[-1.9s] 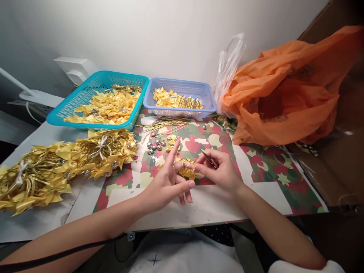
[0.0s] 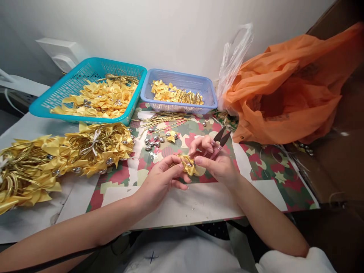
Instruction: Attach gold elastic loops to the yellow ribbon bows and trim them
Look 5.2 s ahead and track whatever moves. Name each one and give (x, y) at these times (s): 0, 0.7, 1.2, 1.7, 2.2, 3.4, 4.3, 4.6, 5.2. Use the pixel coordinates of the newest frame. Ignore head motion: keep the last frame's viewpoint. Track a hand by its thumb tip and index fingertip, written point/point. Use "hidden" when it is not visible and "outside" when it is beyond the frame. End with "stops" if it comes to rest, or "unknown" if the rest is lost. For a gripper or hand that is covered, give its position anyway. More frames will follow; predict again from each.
pink thread snips: (219, 142) (220, 157) (219, 167) (217, 155) (193, 160) (207, 130) (192, 132) (211, 131) (212, 142)
bunch of yellow bows with gold loops: (176, 165) (175, 163) (173, 161) (171, 160) (166, 157) (169, 156) (171, 158) (169, 157) (168, 154)
yellow ribbon bow: (188, 165) (187, 163) (188, 164) (184, 159) (180, 157) (180, 153) hidden hidden hidden
yellow ribbon bow: (171, 136) (171, 136) (171, 136) (171, 136) (171, 136) (171, 136) (183, 134) (187, 140) (184, 153)
left hand: (189, 164)/(185, 166) (190, 167)/(181, 160) (188, 163)/(182, 165) (190, 165)/(177, 164) (187, 164)/(173, 164) (187, 161)/(178, 159) (188, 160)/(180, 159) (184, 155)/(179, 154) (184, 156)/(176, 158)
right hand: (198, 157)/(212, 154) (194, 161)/(211, 165) (194, 165)/(212, 174) (202, 162)/(209, 165) (189, 162)/(201, 169) (187, 139)/(201, 141) (186, 135)/(193, 136) (189, 140)/(207, 142) (196, 153)/(208, 154)

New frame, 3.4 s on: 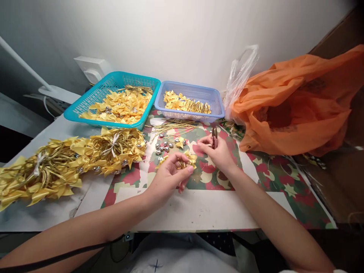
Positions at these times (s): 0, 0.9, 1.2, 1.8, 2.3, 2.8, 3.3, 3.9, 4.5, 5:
pink thread snips: (214, 138) (200, 139) (219, 139) (220, 149) (199, 164) (198, 162) (199, 162) (212, 152) (204, 167) (202, 167)
yellow ribbon bow: (180, 143) (192, 141) (196, 146) (194, 158) (192, 158) (191, 155) (192, 154) (193, 157) (193, 158) (189, 156)
left hand: (196, 166)/(186, 165) (197, 166)/(189, 165) (193, 161)/(188, 160) (193, 162)/(185, 163) (193, 162)/(183, 165) (193, 164)/(183, 166) (194, 164)/(183, 166) (190, 162)/(186, 161) (191, 161)/(179, 160) (192, 162)/(179, 161)
right hand: (196, 146)/(209, 148) (194, 142)/(201, 143) (198, 147)/(215, 150) (205, 160)/(216, 161) (198, 167)/(192, 166) (197, 167)/(195, 169) (197, 165)/(198, 172) (212, 159)/(207, 157) (203, 168)/(201, 163) (202, 169)/(198, 162)

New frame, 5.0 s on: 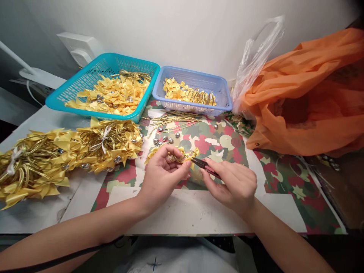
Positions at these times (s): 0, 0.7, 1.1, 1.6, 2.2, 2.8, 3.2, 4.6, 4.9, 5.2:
pink thread snips: (206, 167) (206, 168) (227, 153) (237, 145) (228, 151) (221, 161) (231, 156) (228, 156) stops
bunch of yellow bows with gold loops: (171, 158) (172, 158) (175, 157) (190, 160) (198, 175) (201, 185) (203, 178) (206, 178) (204, 180) (202, 179)
yellow ribbon bow: (192, 155) (191, 156) (195, 159) (216, 163) (207, 168) hidden hidden hidden hidden hidden
left hand: (195, 162)/(179, 159) (194, 162)/(180, 159) (194, 161)/(182, 158) (188, 173)/(191, 141) (189, 198)/(200, 146) (203, 180)/(199, 147) (202, 180)/(196, 144) (206, 187)/(190, 142) (205, 190)/(187, 140) (205, 190)/(185, 139)
right hand: (205, 169)/(201, 162) (204, 168)/(203, 165) (215, 158)/(220, 159) (214, 162)/(233, 153) (206, 170)/(226, 159) (204, 180)/(219, 168) (209, 172)/(228, 165) (211, 173)/(226, 164) stops

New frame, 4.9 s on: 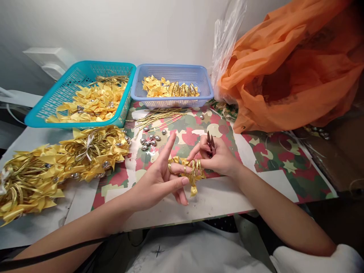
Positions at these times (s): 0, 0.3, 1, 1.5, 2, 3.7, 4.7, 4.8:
pink thread snips: (210, 144) (210, 145) (210, 145) (210, 143) (210, 143) (299, 64) (228, 133) (229, 133)
bunch of yellow bows with gold loops: (190, 171) (189, 170) (190, 170) (189, 169) (189, 169) (176, 159) (166, 150) (168, 151)
left hand: (189, 179)/(171, 135) (190, 179)/(170, 135) (189, 172)/(172, 135) (188, 171)/(170, 134) (189, 171)/(172, 135) (165, 153)/(166, 146) (168, 153)/(165, 144) (168, 152)/(166, 144)
right hand: (198, 164)/(210, 151) (196, 164)/(209, 152) (197, 164)/(209, 152) (196, 163)/(209, 151) (196, 163)/(209, 151) (281, 64)/(283, 67) (229, 138)/(232, 138) (220, 136)/(223, 134)

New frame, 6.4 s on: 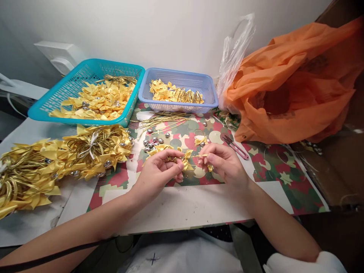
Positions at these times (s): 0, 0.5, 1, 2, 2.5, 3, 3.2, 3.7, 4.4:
bunch of yellow bows with gold loops: (169, 156) (171, 157) (178, 159) (172, 155) (170, 153) (171, 154) (174, 157) (177, 158) (179, 158)
yellow ribbon bow with bell: (208, 166) (204, 172) (201, 179) (201, 179) (201, 179) (201, 179) (201, 179) (199, 179) (190, 166)
yellow ribbon bow with gold loop: hidden hidden (208, 163) (195, 163) (191, 162) (205, 161) (217, 153) (215, 173) hidden
left hand: (187, 164)/(184, 158) (188, 165)/(182, 151) (188, 163)/(182, 150) (193, 170)/(194, 159) (190, 164)/(189, 164) (190, 166)/(190, 160) (194, 181)/(197, 172) (194, 179)/(198, 173) (193, 167)/(182, 155)
right hand: (206, 155)/(205, 164) (190, 167)/(188, 166) (207, 148)/(203, 152) (204, 163)/(206, 168) (204, 164)/(207, 169) (218, 153)/(220, 159) (216, 150)/(220, 152) (212, 178)/(205, 170) (195, 169)/(190, 165)

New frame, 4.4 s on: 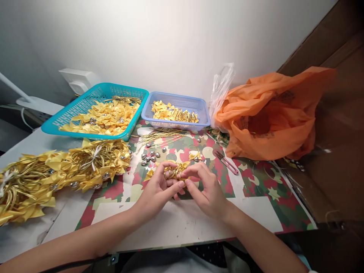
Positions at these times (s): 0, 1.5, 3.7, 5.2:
bunch of yellow bows with gold loops: (173, 171) (161, 141) hidden (153, 137)
yellow ribbon bow with bell: (195, 157) (197, 161) (205, 166) (202, 171)
left hand: (186, 180)/(177, 169) (155, 135)/(169, 127) unknown
right hand: (188, 182)/(183, 178) (192, 163)/(192, 161) (211, 157)/(208, 160) (209, 163)/(206, 168)

